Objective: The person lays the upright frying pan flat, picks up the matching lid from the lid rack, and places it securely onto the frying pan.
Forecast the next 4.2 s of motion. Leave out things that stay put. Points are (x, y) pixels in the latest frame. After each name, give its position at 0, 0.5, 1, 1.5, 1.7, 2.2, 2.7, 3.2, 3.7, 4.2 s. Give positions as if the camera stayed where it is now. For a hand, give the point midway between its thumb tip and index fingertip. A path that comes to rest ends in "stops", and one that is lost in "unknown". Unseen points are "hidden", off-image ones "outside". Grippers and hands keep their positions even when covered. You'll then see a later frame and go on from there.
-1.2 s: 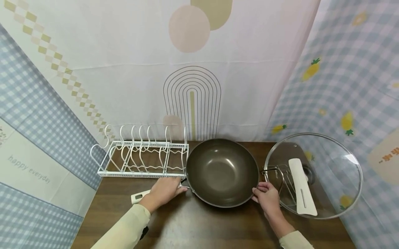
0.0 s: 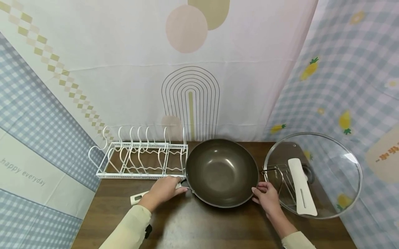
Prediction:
left hand: (184, 187) (185, 182) (193, 173) (205, 170) (211, 169) (228, 171) (244, 173) (260, 177) (274, 181) (283, 184)
right hand: (256, 186) (260, 183) (262, 179) (267, 176) (271, 175) (284, 173) (293, 171) (303, 175) (310, 178) (309, 181)

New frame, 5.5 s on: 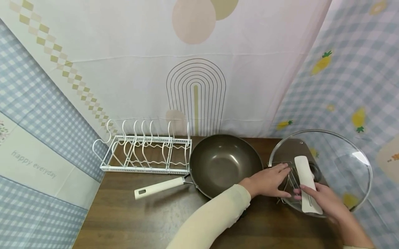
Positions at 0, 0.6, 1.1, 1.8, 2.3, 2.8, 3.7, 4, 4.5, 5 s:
glass lid with cream handle: (320, 174) (320, 174) (320, 174) (320, 174) (319, 174) (321, 172) (327, 168) (331, 167) (339, 164) (344, 161)
right hand: (300, 186) (301, 186) (301, 186) (301, 186) (302, 185) (304, 183) (309, 183) (313, 183) (319, 180) (324, 178)

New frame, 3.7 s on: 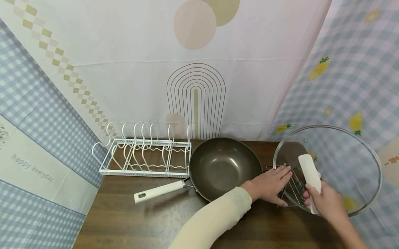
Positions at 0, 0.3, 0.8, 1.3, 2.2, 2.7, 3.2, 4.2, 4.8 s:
glass lid with cream handle: (326, 171) (330, 170) (338, 166) (342, 163) (340, 153) (330, 153) (317, 154) (289, 157) (280, 159)
right hand: (309, 186) (312, 185) (318, 182) (323, 180) (324, 174) (314, 174) (304, 175) (282, 174) (275, 176)

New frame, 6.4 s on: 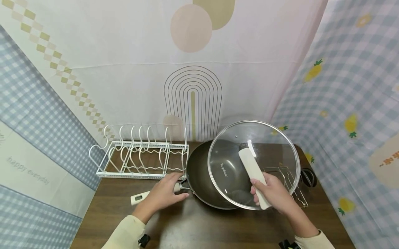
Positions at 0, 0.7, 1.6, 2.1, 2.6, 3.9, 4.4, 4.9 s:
glass lid with cream handle: (254, 165) (249, 166) (237, 169) (233, 171) (231, 173) (226, 174) stops
left hand: (187, 182) (177, 188) stops
right hand: (252, 181) (249, 181) (239, 180) (237, 181) (234, 181) (230, 181) stops

